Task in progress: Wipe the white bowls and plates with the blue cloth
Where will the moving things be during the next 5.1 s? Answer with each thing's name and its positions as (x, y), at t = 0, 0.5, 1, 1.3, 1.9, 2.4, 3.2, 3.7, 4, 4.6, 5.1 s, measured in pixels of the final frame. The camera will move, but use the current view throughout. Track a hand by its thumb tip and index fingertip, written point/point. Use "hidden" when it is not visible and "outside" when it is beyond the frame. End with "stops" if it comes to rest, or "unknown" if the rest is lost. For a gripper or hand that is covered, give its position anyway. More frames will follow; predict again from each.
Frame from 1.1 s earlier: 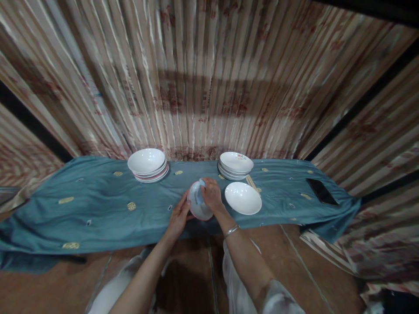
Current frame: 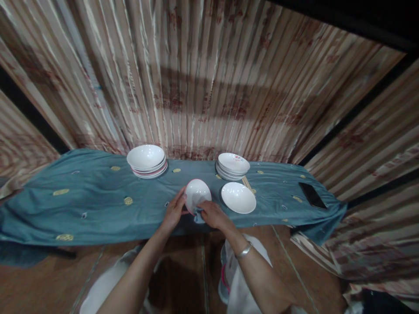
light blue cloth: (198, 215) (188, 201) (197, 199) (196, 203) (191, 210) (196, 208) (206, 182) (182, 179) (190, 191) (186, 202) (184, 200)
white bowl with red flowers: (198, 196) (198, 196) (196, 196) (196, 196) (194, 194) (193, 194) (183, 192) (178, 195) stops
left hand: (187, 195)/(187, 187) (186, 195)/(185, 188) (186, 196)/(185, 188) (185, 195)/(183, 188) (180, 194)/(175, 189) (185, 202)/(187, 191) (182, 194)/(179, 196) (173, 192)/(175, 196) (170, 191)/(172, 192) (165, 192)/(168, 189) (170, 191)/(173, 188)
right hand: (202, 212)/(195, 208) (190, 199)/(185, 193) (201, 195)/(198, 192) (199, 205)/(195, 201) (188, 212)/(183, 205) (192, 209)/(188, 205) (207, 184)/(206, 176) (180, 191)/(178, 179) (193, 181)/(187, 177) (186, 203)/(189, 191) (186, 201)/(186, 187)

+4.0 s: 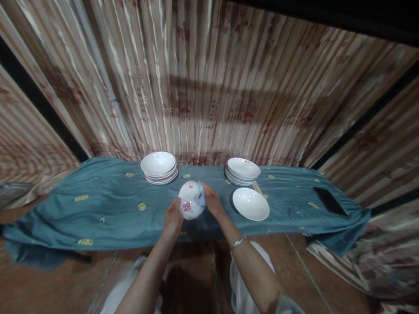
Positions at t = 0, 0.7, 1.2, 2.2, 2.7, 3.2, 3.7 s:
light blue cloth: (202, 196) (198, 208) (196, 206) (191, 199) (206, 192) (207, 193) (204, 200)
right hand: (204, 186)/(198, 182) (198, 208)/(200, 196) (198, 206)/(197, 192) (190, 202)/(188, 188) (205, 187)/(200, 181) (209, 189)/(201, 189) (205, 199)/(203, 193)

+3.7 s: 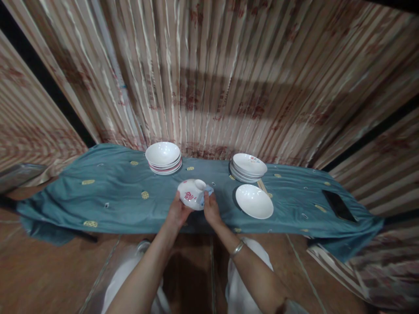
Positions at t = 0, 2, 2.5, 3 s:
light blue cloth: (206, 194) (213, 185) (217, 185) (209, 194)
white bowl with red flowers: (194, 194) (204, 194) (199, 193) (193, 191)
left hand: (181, 190)/(186, 184) (196, 189)/(201, 192) (187, 187)/(195, 185) (180, 187)/(187, 181)
right hand: (207, 192)/(206, 187) (214, 180)/(209, 175) (216, 180)/(209, 183) (209, 191)/(204, 190)

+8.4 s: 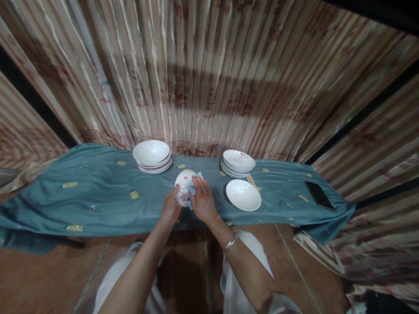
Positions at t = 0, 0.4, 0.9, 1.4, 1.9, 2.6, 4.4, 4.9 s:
light blue cloth: (192, 190) (198, 188) (197, 192) (196, 196) (193, 188) (208, 179) (205, 200) (207, 190)
left hand: (180, 184)/(185, 182) (183, 184)/(187, 184) (188, 188)/(189, 190) (189, 190)/(190, 195) (186, 188)/(189, 189) (183, 187)/(189, 190) (196, 202)/(199, 205) (194, 200)/(194, 188)

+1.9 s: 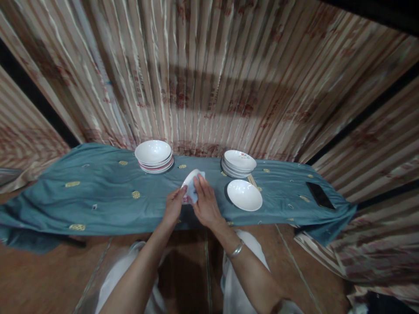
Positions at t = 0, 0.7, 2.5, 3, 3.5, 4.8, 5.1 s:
light blue cloth: (194, 188) (209, 178) (207, 200) (209, 190) (204, 182) (190, 204) (208, 199)
left hand: (188, 187)/(191, 188) (185, 187)/(190, 190) (198, 201)/(201, 205) (196, 200)/(195, 188) (182, 196)/(182, 191) stops
right hand: (193, 196)/(194, 177) (208, 175)/(201, 179) (206, 188)/(201, 196) (206, 190)/(203, 194) (204, 185)/(205, 182) (188, 210)/(182, 205) (209, 208)/(202, 197)

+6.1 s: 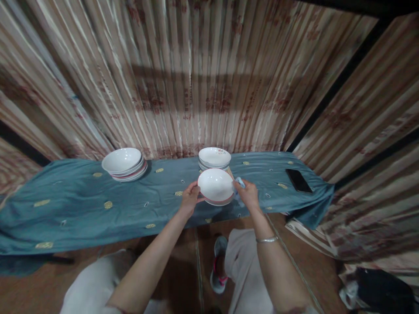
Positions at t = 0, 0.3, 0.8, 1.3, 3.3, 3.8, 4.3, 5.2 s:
light blue cloth: (240, 183) (242, 184) (239, 191) (244, 197) (156, 193) (149, 171) (145, 169) (178, 201)
white bowl: (122, 160) (122, 160) (122, 160) (122, 160) (122, 160) (122, 163) (115, 159) (166, 196)
left hand: (203, 186)/(201, 183) (208, 187)/(208, 183) (204, 189)/(206, 186) (203, 189)/(205, 185) (126, 179)/(108, 176) (117, 173)/(109, 167) (109, 168)/(97, 160) (155, 202)/(154, 192)
right hand: (235, 181)/(235, 186) (237, 181)/(238, 188) (235, 185)/(238, 193) (240, 183)/(242, 193) (154, 181)/(148, 183) (137, 162)/(144, 164) (137, 161)/(141, 162) (172, 185)/(173, 190)

